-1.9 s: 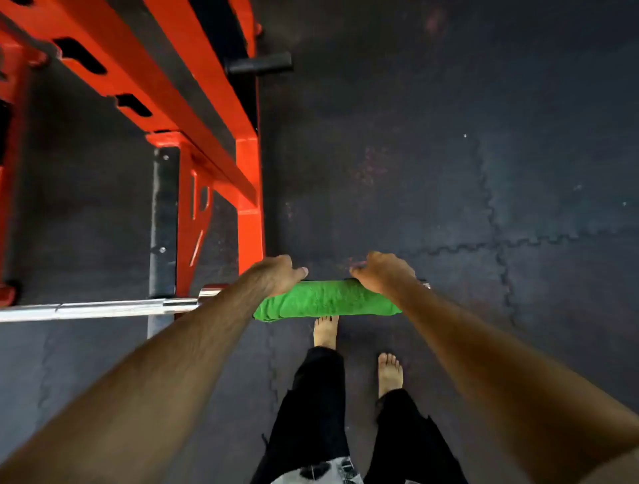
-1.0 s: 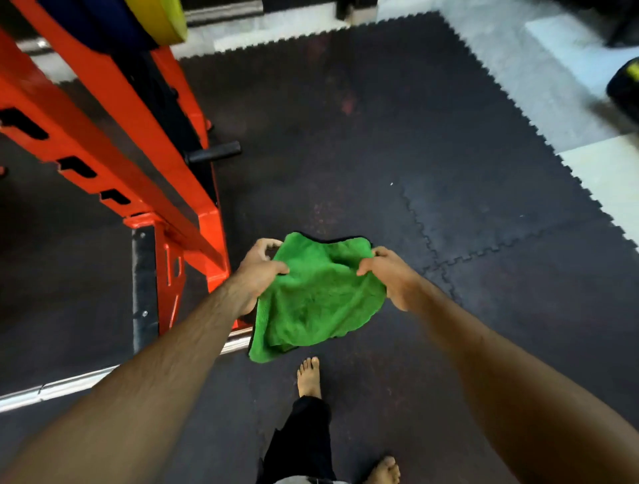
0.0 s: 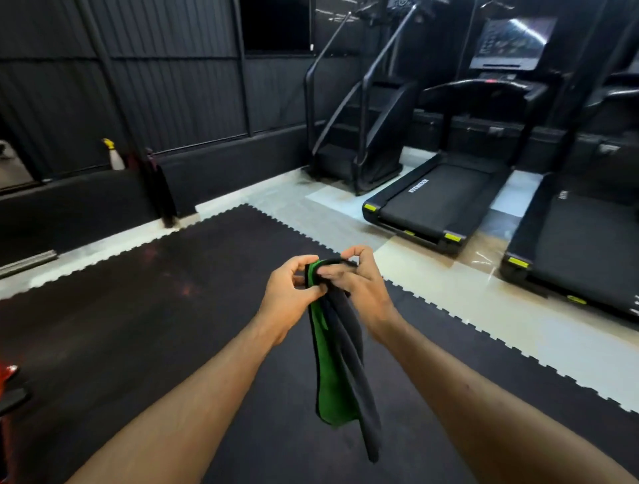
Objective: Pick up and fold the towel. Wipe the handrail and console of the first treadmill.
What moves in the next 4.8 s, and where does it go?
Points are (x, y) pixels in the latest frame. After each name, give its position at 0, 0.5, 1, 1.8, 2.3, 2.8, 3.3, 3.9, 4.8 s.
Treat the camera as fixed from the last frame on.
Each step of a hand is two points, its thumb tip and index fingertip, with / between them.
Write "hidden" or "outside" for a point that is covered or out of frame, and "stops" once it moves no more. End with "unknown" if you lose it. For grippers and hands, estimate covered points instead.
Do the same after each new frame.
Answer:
green and dark gray towel: (341, 354) (342, 217) (390, 165) (401, 123) (415, 116) (431, 105) (443, 69) (453, 65) (428, 76)
left hand: (323, 280)/(322, 255) (349, 176)/(354, 165) (380, 152)/(383, 159) (398, 112)/(397, 114) (415, 103)/(415, 100) (428, 97)/(429, 93) (439, 66)/(440, 61) (449, 55)/(447, 56) (426, 78)/(423, 75)
right hand: (336, 272)/(345, 252) (371, 185)/(362, 194) (399, 126)/(394, 130) (407, 113)/(413, 109) (422, 106)/(423, 111) (438, 96)/(441, 92) (448, 68)/(452, 63) (454, 63)/(461, 60) (434, 78)/(429, 73)

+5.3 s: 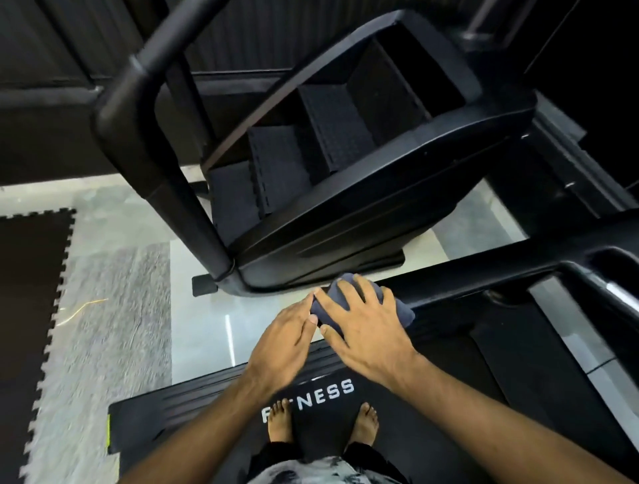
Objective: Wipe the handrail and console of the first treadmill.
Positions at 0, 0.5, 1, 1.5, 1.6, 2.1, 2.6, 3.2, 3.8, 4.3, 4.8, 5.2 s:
green and dark gray towel: (359, 299) (376, 288) (380, 291) (438, 279) (411, 284) (449, 274) (436, 275) (454, 270) (478, 264) (535, 250) (516, 253) (567, 239)
left hand: (317, 311)/(318, 285) (323, 322)/(316, 293) (338, 315)/(332, 287) (354, 313)/(348, 284) (363, 312)/(354, 283) (378, 307)/(370, 280) (398, 306)/(391, 276) (426, 297)/(411, 270) (445, 285)/(440, 258) (465, 279)/(458, 254) (482, 275)/(474, 249) (494, 271)/(484, 247)
right hand: (324, 328)/(322, 293) (349, 284)/(351, 270) (352, 302)/(352, 281) (399, 274)/(399, 264) (381, 288)/(379, 273) (417, 268)/(416, 261) (411, 288)/(404, 271) (431, 283)/(422, 266) (453, 273)/(444, 258) (495, 246)/(489, 240) (499, 263)/(485, 251) (532, 232)/(525, 228)

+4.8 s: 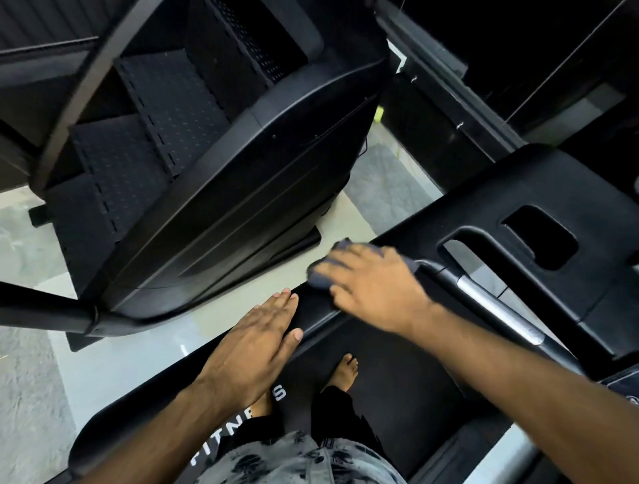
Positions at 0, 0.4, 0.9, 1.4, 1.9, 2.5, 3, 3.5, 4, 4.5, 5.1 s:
green and dark gray towel: (357, 266) (414, 231) (386, 248) (442, 214) (423, 224) (425, 222) (482, 190) (463, 202) (498, 182) (535, 164) (559, 157)
left hand: (301, 325)/(298, 282) (322, 309)/(316, 271) (348, 298)/(338, 260) (366, 283)/(354, 250) (386, 273)/(373, 241) (408, 257)/(385, 232) (419, 246)/(408, 217) (434, 232)/(426, 206) (456, 220)/(446, 194) (469, 210)/(461, 185) (486, 200)/(478, 178)
right hand: (337, 286)/(327, 268) (376, 231)/(374, 222) (375, 257)/(366, 244) (407, 217)/(403, 206) (414, 221)/(403, 209) (419, 226)/(405, 217) (452, 195)/(450, 186) (461, 200)/(451, 182) (468, 195)/(456, 173) (507, 175)/(500, 157) (528, 161)/(529, 144)

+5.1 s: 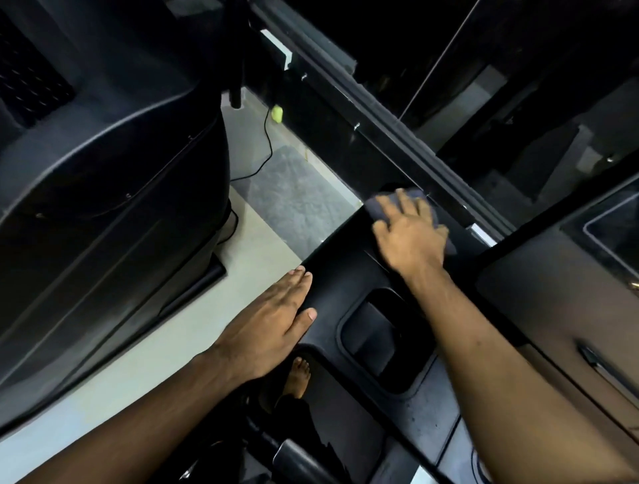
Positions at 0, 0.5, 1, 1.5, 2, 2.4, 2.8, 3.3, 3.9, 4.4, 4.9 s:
green and dark gray towel: (409, 216) (394, 215) (444, 227) (452, 268) (430, 245) (466, 226) (441, 309) (453, 364) (421, 401) (364, 352) (368, 371)
left hand: (316, 305)/(312, 264) (336, 286)/(336, 248) (348, 286)/(350, 248) (355, 289)/(361, 254) (358, 283)/(366, 246) (365, 278)/(371, 245) (361, 302)/(370, 264) (347, 320)/(358, 281) (321, 339)/(330, 299) (294, 345)/(307, 305) (287, 349)/(298, 304)
right hand: (377, 222)/(379, 197) (369, 217)/(370, 194) (401, 231)/(417, 206) (432, 283)/(445, 259) (421, 251)/(433, 222) (423, 231)/(444, 205) (415, 303)/(438, 267) (410, 361)/(453, 328) (380, 404)/(413, 354) (329, 392)/(319, 337) (318, 387)/(336, 323)

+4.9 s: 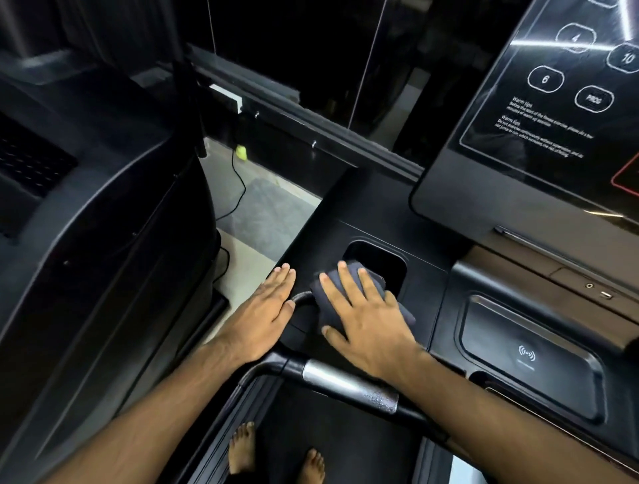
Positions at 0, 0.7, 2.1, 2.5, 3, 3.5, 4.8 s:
green and dark gray towel: (357, 296) (338, 257) (365, 261) (402, 257) (385, 256) (356, 278) (379, 309)
left hand: (292, 298)/(292, 264) (296, 279)/(306, 250) (310, 274)/(317, 244) (314, 276)/(321, 245) (310, 277)/(320, 247) (305, 278)/(319, 245) (297, 302)/(304, 269)
right hand: (323, 320)/(324, 269) (336, 239)/(372, 248) (371, 276)/(342, 283) (373, 296)/(373, 287) (388, 266)/(399, 235) (356, 284)/(355, 276) (376, 345)/(342, 296)

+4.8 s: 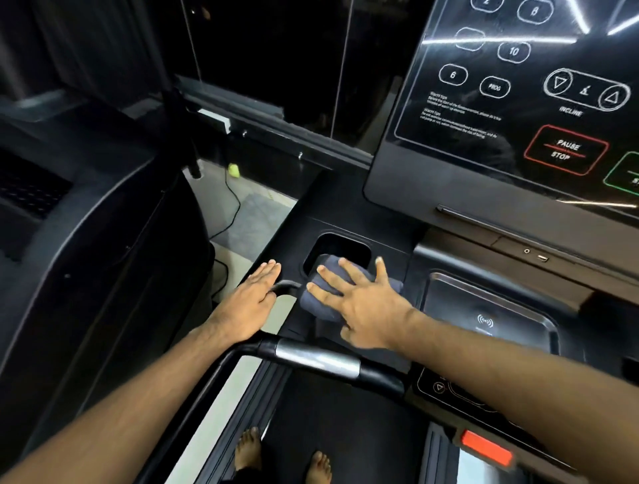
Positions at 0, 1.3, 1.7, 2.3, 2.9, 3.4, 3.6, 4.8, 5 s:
green and dark gray towel: (344, 289) (333, 294) (312, 286) (285, 295) (297, 284) (282, 309) (285, 334) (349, 361) (329, 354)
left hand: (271, 290)/(277, 260) (257, 317)/(258, 282) (253, 323)/(255, 287) (238, 337)/(236, 301) (240, 335)/(237, 301) (230, 348)/(236, 311) (222, 351)/(233, 312) (227, 356)/(240, 315) (233, 356)/(243, 314)
right hand: (343, 322)/(310, 280) (351, 333)/(325, 331) (335, 324)/(310, 320) (309, 312)/(299, 322) (315, 314)/(292, 304) (272, 320)/(274, 304) (265, 354)/(277, 313) (312, 345)/(333, 336) (296, 355)/(316, 334)

